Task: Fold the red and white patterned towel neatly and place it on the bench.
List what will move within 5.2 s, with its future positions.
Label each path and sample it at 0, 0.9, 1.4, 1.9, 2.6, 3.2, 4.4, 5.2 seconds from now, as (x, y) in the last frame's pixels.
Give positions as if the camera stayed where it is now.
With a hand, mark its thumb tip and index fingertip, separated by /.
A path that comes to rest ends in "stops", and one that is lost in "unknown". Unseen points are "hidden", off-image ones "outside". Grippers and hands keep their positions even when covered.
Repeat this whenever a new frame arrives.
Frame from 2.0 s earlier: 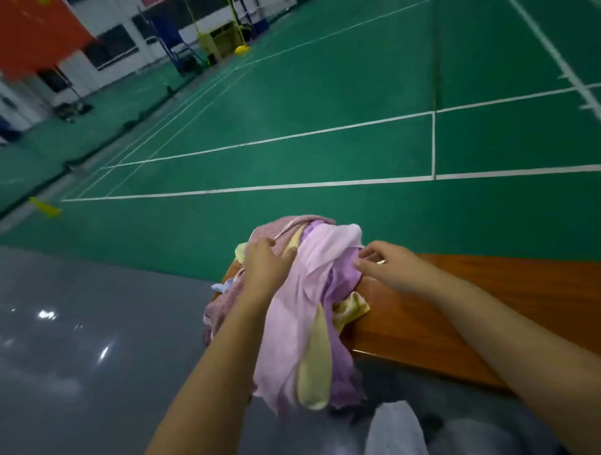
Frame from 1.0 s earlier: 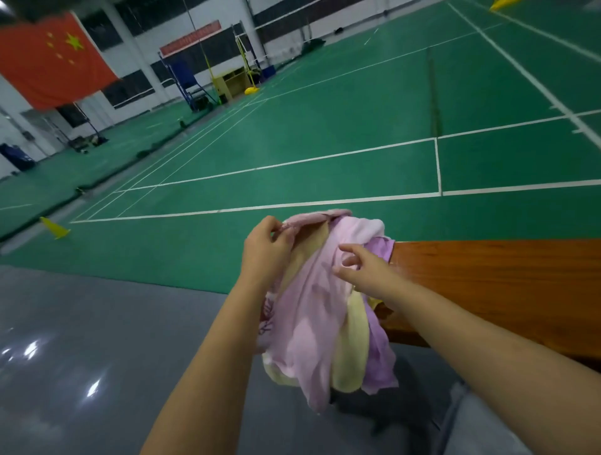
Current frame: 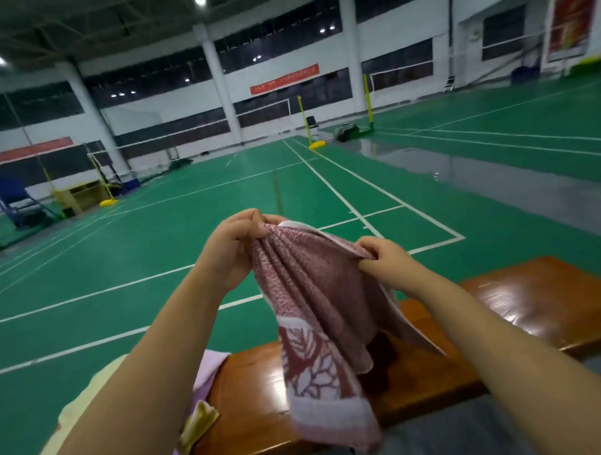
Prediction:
red and white patterned towel: (319, 300) (355, 368) (325, 359) (346, 354) (347, 356) (336, 347) (336, 368) (318, 315)
left hand: (268, 241)/(257, 236) (263, 392)/(246, 399) (247, 356)/(241, 360) (333, 416)/(327, 402) (318, 385)/(324, 369) (334, 357)/(337, 348) (296, 331)/(291, 350) (263, 303)/(260, 298)
right hand: (359, 267)/(352, 262) (399, 395)/(408, 380) (396, 340)/(395, 331) (348, 396)/(353, 369) (350, 378)/(353, 384) (339, 347)/(336, 347) (366, 361)/(362, 356) (378, 297)/(376, 293)

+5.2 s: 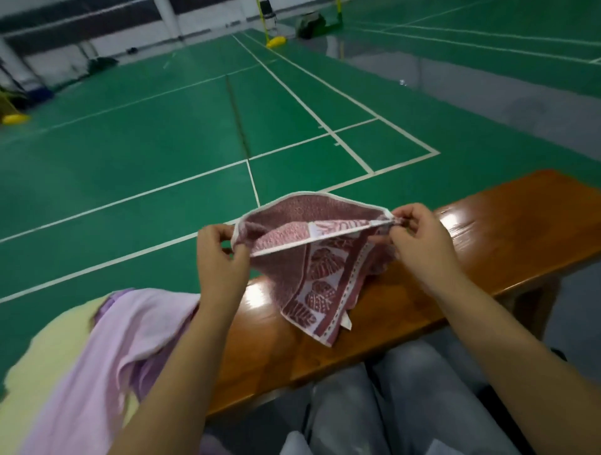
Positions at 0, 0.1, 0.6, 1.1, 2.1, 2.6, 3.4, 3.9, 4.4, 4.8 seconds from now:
red and white patterned towel: (315, 253) (318, 277) (330, 297) (318, 285) (329, 244) (323, 212) (313, 283) (296, 199) (340, 336) (341, 346)
left hand: (240, 243)/(236, 237) (257, 296)/(255, 293) (276, 323)/(265, 323) (218, 273)/(232, 264) (165, 206)/(149, 201) (137, 187)/(120, 156) (108, 191)/(126, 206) (138, 199)/(158, 193) (245, 364)/(257, 370) (240, 355)/(249, 356)
right hand: (390, 227)/(391, 222) (388, 268)/(386, 263) (390, 325)/(392, 317) (413, 239)/(413, 229) (460, 95)/(461, 85) (481, 30)/(485, 26) (444, 108)/(432, 107) (463, 89)/(458, 91) (449, 316)/(443, 314) (447, 306)/(442, 307)

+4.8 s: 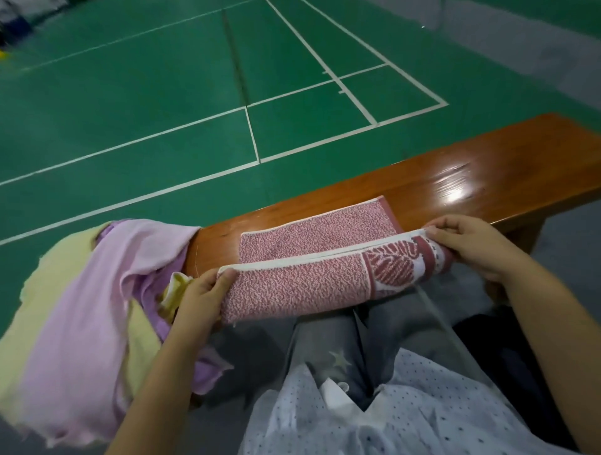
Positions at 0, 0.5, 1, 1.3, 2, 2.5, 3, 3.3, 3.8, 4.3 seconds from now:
red and white patterned towel: (324, 263) (321, 252) (319, 249) (305, 247) (303, 246) (319, 247) (336, 251) (345, 249) (346, 250) (351, 242)
left hand: (231, 266)/(239, 268) (239, 229)/(241, 232) (236, 228)/(233, 232) (252, 251)/(241, 240) (270, 322)/(276, 308) (255, 312)/(264, 294) (283, 268)/(286, 267) (307, 218)/(299, 230) (314, 211)/(304, 218) (341, 286)/(339, 233)
right hand: (426, 231)/(422, 233) (379, 190)/(379, 192) (371, 191)/(375, 191) (350, 203)/(352, 190) (306, 328)/(286, 291) (312, 293)/(303, 285) (383, 257)/(372, 247) (383, 216)/(375, 215) (370, 209)/(377, 217) (376, 211)/(383, 194)

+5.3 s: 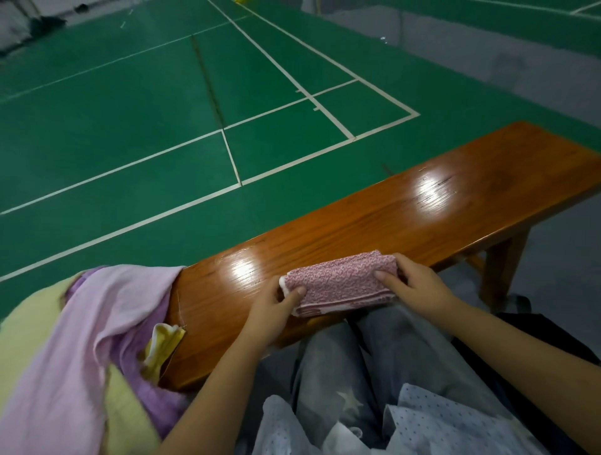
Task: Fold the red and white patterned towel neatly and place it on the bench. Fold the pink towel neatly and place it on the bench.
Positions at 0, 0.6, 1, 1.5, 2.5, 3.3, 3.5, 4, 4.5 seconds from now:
red and white patterned towel: (340, 283) (339, 278) (345, 272) (343, 277) (465, 185) (512, 162) stops
pink towel: (75, 356) (75, 356) (75, 356) (75, 356) (75, 356) (75, 356) (75, 356) (96, 345) (57, 399)
left hand: (304, 288)/(302, 285) (304, 271)/(298, 279) (343, 282)/(336, 256) (341, 298)/(333, 258) (479, 203)/(470, 194) (430, 204)/(415, 185) (342, 233)/(328, 216) (81, 364)/(49, 363) (56, 334)/(62, 343)
right hand: (373, 273)/(373, 269) (373, 266)/(379, 248) (376, 265)/(387, 243) (366, 303)/(356, 257) (489, 231)/(490, 202) (456, 199)/(459, 172) (369, 232)/(363, 220) (172, 331)/(167, 324) (145, 341)/(122, 301)

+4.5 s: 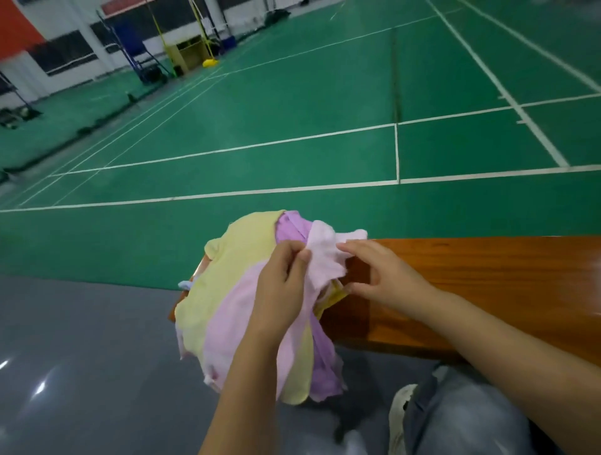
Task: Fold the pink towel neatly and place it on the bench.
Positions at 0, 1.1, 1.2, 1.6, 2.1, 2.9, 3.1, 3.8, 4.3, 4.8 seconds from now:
pink towel: (268, 296) (600, 341) outside outside (586, 314) (540, 303) (541, 304) (586, 291) outside (585, 303)
left hand: (307, 250)/(312, 259) (490, 283)/(481, 292) (500, 304)/(491, 310) (496, 305)/(491, 312) (431, 266)/(413, 259) (468, 341)/(443, 331) (453, 334)/(434, 323) (509, 311)/(512, 323) (530, 311)/(527, 301) (485, 261)/(487, 266)
right hand: (343, 287)/(336, 246) outside outside outside outside (541, 318)/(537, 318) (546, 313)/(544, 328) (535, 311)/(533, 301) (534, 322)/(536, 310) (564, 315)/(562, 317)

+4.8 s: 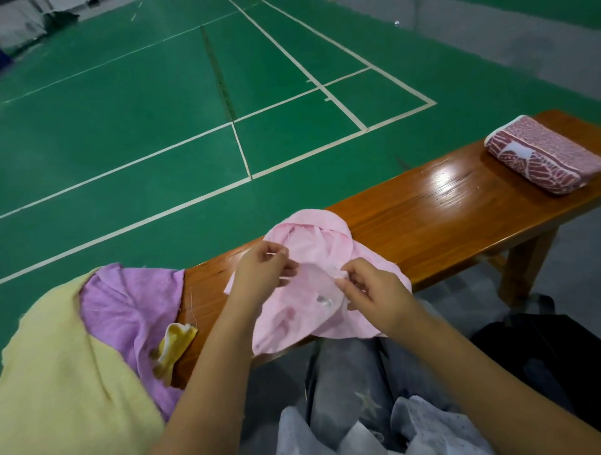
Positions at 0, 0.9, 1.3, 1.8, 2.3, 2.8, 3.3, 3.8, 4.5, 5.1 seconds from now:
pink towel: (315, 280) (324, 304) (326, 304) (312, 253) (304, 227) (329, 264) (335, 270) (331, 249) (319, 201) (325, 283)
left hand: (281, 253)/(286, 255) (269, 275)/(261, 265) (264, 269)/(265, 273) (173, 183)/(170, 180) (211, 288)/(208, 280) (249, 335)/(244, 338) (261, 374)/(270, 349) (235, 301)/(239, 299) (63, 127)/(78, 141) (219, 208)/(222, 230)
right hand: (335, 278)/(338, 279) (386, 271)/(386, 275) (398, 267)/(396, 254) (392, 135)/(383, 129) (418, 225)/(418, 220) (438, 284)/(438, 278) (444, 296)/(439, 289) (441, 239)/(434, 232) (470, 2)/(450, 12) (383, 149)/(378, 158)

